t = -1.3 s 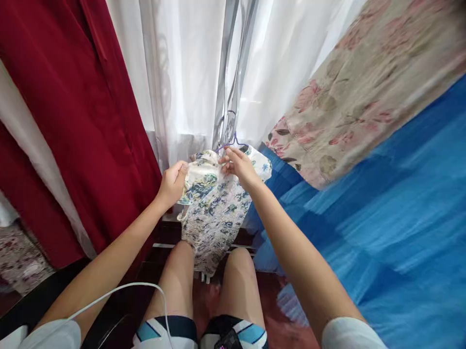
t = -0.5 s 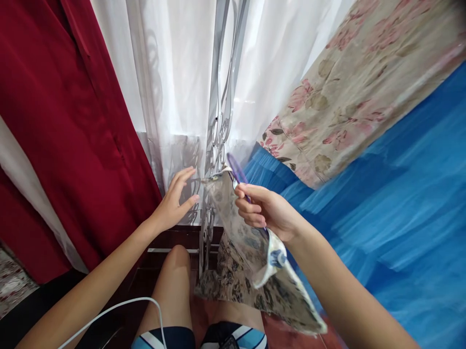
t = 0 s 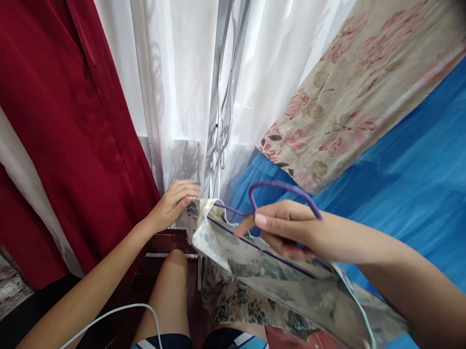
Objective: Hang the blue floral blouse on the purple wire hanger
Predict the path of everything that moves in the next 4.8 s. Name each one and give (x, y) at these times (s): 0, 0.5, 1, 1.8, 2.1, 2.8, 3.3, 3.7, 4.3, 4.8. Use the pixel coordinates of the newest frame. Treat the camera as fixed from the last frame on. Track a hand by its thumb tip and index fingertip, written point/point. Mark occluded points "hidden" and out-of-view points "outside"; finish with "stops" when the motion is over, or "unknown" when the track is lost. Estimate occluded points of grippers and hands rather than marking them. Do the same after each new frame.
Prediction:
blue floral blouse: (280, 286) (212, 231) (207, 212) (213, 217) (212, 214) (208, 212) stops
purple wire hanger: (262, 223) (205, 166) (204, 154) (214, 166) stops
left hand: (192, 200)/(199, 194) (162, 180)/(163, 188) (160, 161)/(159, 163) (164, 185)/(154, 177) (194, 225)/(193, 213) (185, 212)/(161, 203) (196, 225)/(194, 216) (191, 228)/(178, 213) outside (210, 236)/(210, 241)
right hand: (253, 219)/(243, 238) (208, 154)/(206, 159) (208, 141)/(211, 141) (224, 223)/(226, 221) (209, 221)/(212, 225) (219, 218)/(220, 218) (208, 224)/(208, 224) (211, 229)/(213, 235) (212, 233)/(214, 239) (214, 220)/(221, 231)

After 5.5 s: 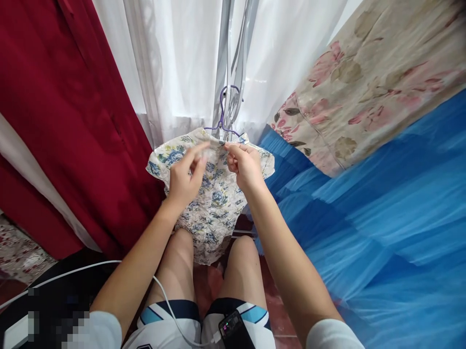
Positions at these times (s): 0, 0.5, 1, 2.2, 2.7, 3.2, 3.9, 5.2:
blue floral blouse: (211, 194) (208, 191) (221, 201) (223, 206) (216, 191) (217, 192) (223, 196) (214, 207)
purple wire hanger: (221, 129) (221, 129) (221, 129) (221, 129) (221, 129) (221, 129) (229, 128) (253, 133)
left hand: (208, 165)/(212, 154) (198, 126)/(198, 128) unknown
right hand: (226, 145)/(230, 153) (216, 177)/(221, 183) (221, 205)/(223, 210) (257, 153)/(255, 151) (245, 152)/(239, 146) (249, 150)/(253, 148) (275, 131)/(291, 148) (289, 161)/(281, 165)

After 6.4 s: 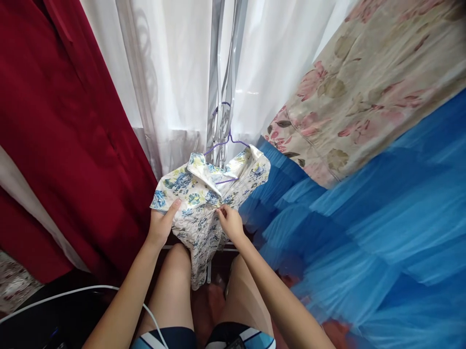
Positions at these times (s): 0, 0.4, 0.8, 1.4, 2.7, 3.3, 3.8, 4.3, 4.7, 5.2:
blue floral blouse: (206, 206) (207, 210) (207, 209) (213, 205) (220, 206) (230, 207) (244, 206) (244, 222) (245, 234) (225, 222)
left hand: (179, 201)/(171, 187) (176, 201)/(168, 193) (171, 201)/(162, 191) (204, 226)/(203, 221) (233, 152)/(237, 154) (192, 194)/(190, 193) (224, 192)/(227, 194) (207, 185)/(214, 177) (215, 207)/(217, 193) (207, 204)/(200, 212)
right hand: (218, 211)/(219, 214) (217, 215)/(220, 215) (214, 215)/(216, 215) (214, 219)/(219, 227) (231, 164)/(239, 172) (238, 207)/(243, 215) (237, 228)/(237, 226) unknown

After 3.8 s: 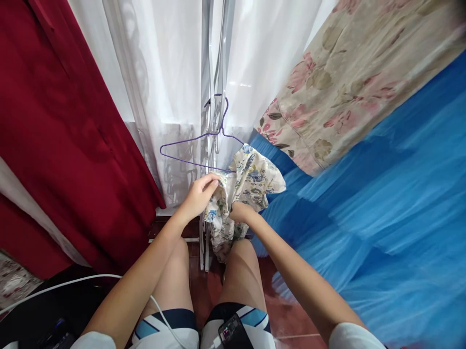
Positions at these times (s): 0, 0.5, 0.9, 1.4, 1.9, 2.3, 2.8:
blue floral blouse: (237, 196) (237, 210) (238, 221) (219, 210) (205, 207) (203, 200) (200, 194)
left hand: (217, 182)/(221, 184) (201, 176)/(207, 168) (209, 197)/(211, 184) (202, 194)/(196, 203) (165, 175)/(168, 177) (158, 175)/(165, 172) (166, 144)/(171, 143)

